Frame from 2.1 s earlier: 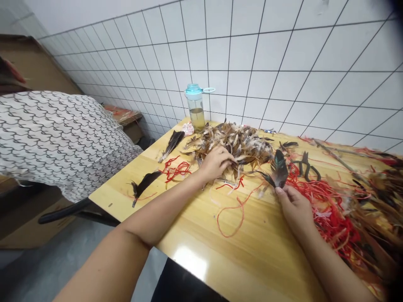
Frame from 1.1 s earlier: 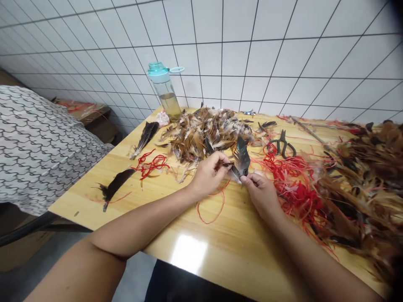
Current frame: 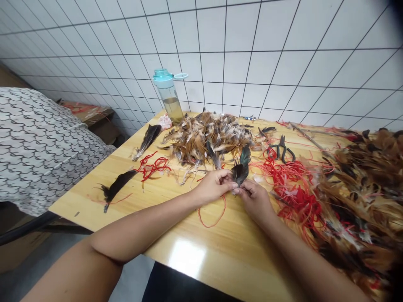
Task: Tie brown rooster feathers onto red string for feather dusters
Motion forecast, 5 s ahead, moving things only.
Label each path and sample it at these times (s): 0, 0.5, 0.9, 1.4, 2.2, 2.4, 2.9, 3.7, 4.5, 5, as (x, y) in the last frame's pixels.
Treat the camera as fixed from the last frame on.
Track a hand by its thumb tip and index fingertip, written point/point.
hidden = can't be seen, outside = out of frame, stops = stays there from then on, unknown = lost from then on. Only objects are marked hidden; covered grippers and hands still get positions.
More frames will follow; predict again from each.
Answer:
bunch of dark glossy feathers: (242, 169) (249, 167) (254, 164) (253, 165) (252, 165) (258, 162) stops
short red string scrap: (213, 174) (213, 174) (213, 174) (213, 174) (213, 174) (213, 174) (213, 174) (213, 174) (205, 161) (200, 161)
slender curved dark feather: (212, 153) (212, 153) (211, 150) (225, 146) hidden hidden hidden hidden hidden hidden
left hand: (239, 185)/(232, 185) (228, 172)/(231, 171) (211, 161)/(220, 159) (219, 169)/(229, 164) (221, 166)/(225, 162) (217, 168)/(213, 169) (213, 163)/(208, 165) (193, 194)/(196, 191) (200, 156)/(200, 156) (201, 157)/(200, 154)
right hand: (235, 188)/(236, 195) (236, 184)/(239, 193) (240, 180)/(239, 186) (239, 180)/(237, 187) (238, 183)/(239, 190) (242, 179)/(240, 186) stops

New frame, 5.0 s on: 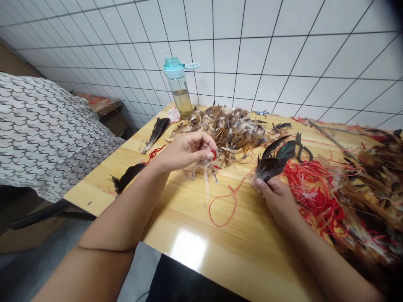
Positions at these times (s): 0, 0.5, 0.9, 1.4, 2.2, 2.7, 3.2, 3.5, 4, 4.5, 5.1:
bunch of dark glossy feathers: (274, 162) (276, 162) (274, 164) (253, 159) (235, 140) (275, 136) (279, 137) (258, 141) (257, 140) (261, 137) (262, 135)
short red string scrap: (214, 158) (217, 159) (237, 178) (226, 161) (219, 164) (205, 181) (203, 184) stops
left hand: (214, 153)/(213, 150) (216, 148)/(218, 150) (239, 175)/(242, 178) (222, 153)/(227, 152) (215, 149)/(220, 151) (207, 174)/(210, 177) (220, 147)/(221, 151) (249, 155)/(246, 158) (247, 146)/(245, 147) (209, 113)/(205, 112) (207, 89)/(205, 91)
right hand: (255, 179)/(254, 188) (257, 183)/(256, 191) (247, 185)/(244, 191) (239, 181)/(243, 191) (223, 158)/(229, 165) (259, 151)/(259, 159) (263, 150)/(259, 157) (247, 157)/(245, 165) (249, 159)/(244, 168) (254, 153)/(247, 163) (254, 151)/(248, 162)

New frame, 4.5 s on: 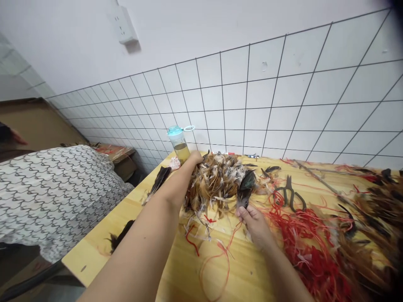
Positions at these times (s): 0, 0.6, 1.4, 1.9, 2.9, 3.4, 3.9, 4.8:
tied bundle of black feathers: hidden (203, 149) (191, 131) (145, 160) (172, 181) stops
left hand: (204, 159)/(201, 158) (201, 143)/(199, 145) (181, 117)/(178, 119) (142, 145)/(138, 148) (186, 210)/(183, 210) (176, 190)/(174, 191) (176, 173)/(172, 175) (174, 195)/(177, 195)

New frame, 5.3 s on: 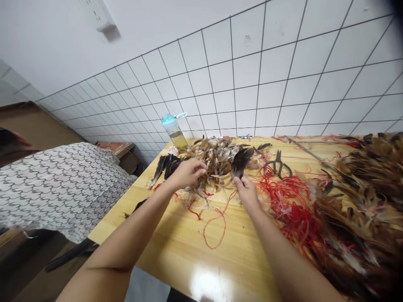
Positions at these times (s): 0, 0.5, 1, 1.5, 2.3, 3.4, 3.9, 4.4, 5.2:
bunch of dark glossy feathers: (241, 162) (237, 161) (222, 157) (221, 156) (232, 164) (247, 156) (253, 157) (254, 158) (248, 159)
narrow black feather: hidden hidden hidden hidden hidden hidden hidden (258, 134) (240, 160)
left hand: (204, 170)/(206, 170) (236, 178)/(231, 181) (231, 169)/(228, 172) (229, 168)/(229, 171) (233, 183)/(228, 182) unknown
right hand: (234, 178)/(233, 185) (233, 176)/(231, 185) (233, 178)/(230, 186) (232, 179)/(231, 186) (225, 184)/(223, 186) (243, 173)/(238, 182) (245, 170)/(240, 178) (245, 169)/(241, 177) (238, 171)/(236, 177)

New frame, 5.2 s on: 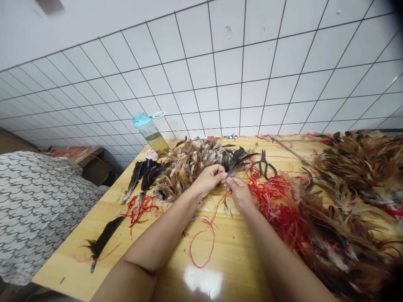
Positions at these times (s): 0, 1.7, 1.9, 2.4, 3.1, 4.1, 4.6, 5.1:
bunch of dark glossy feathers: (236, 162) (251, 163) (250, 162) (245, 163) (241, 161) (230, 162) (226, 163) (249, 159)
small black-tipped feather: hidden (210, 120) (197, 129) (201, 191) (202, 179) (194, 182) (197, 184) hidden
left hand: (231, 174)/(224, 175) (210, 126)/(206, 128) (199, 137)/(194, 138) (193, 188)/(195, 188) (200, 176)/(204, 177) (206, 177)/(209, 179) (208, 181)/(209, 185) (210, 175)/(218, 171)
right hand: (225, 176)/(224, 182) (239, 172)/(234, 178) (239, 172)/(234, 178) (236, 172)/(231, 178) (233, 173)/(230, 179) (225, 178)/(224, 184) (223, 180)/(223, 186) (242, 171)/(238, 178)

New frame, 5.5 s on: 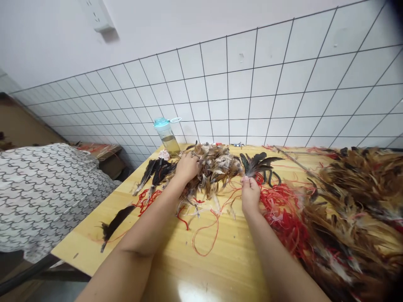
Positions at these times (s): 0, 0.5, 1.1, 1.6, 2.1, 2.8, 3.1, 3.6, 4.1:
bunch of dark glossy feathers: (254, 165) (250, 165) (248, 164) (245, 164) (245, 164) (232, 166) stops
left hand: (198, 162)/(198, 161) (204, 168)/(205, 167) (210, 175)/(207, 176) (203, 174)/(203, 176) (201, 168)/(202, 169) (210, 174)/(211, 176) (212, 174)/(211, 175) (214, 175)/(212, 176) (212, 172)/(214, 170)
right hand: (246, 175)/(241, 181) (241, 177)/(239, 183) (240, 177)/(237, 183) (238, 177)/(236, 184) (237, 177)/(236, 185) (228, 182)/(226, 188) (224, 184)/(222, 189) (222, 184)/(221, 189) (225, 181)/(227, 187)

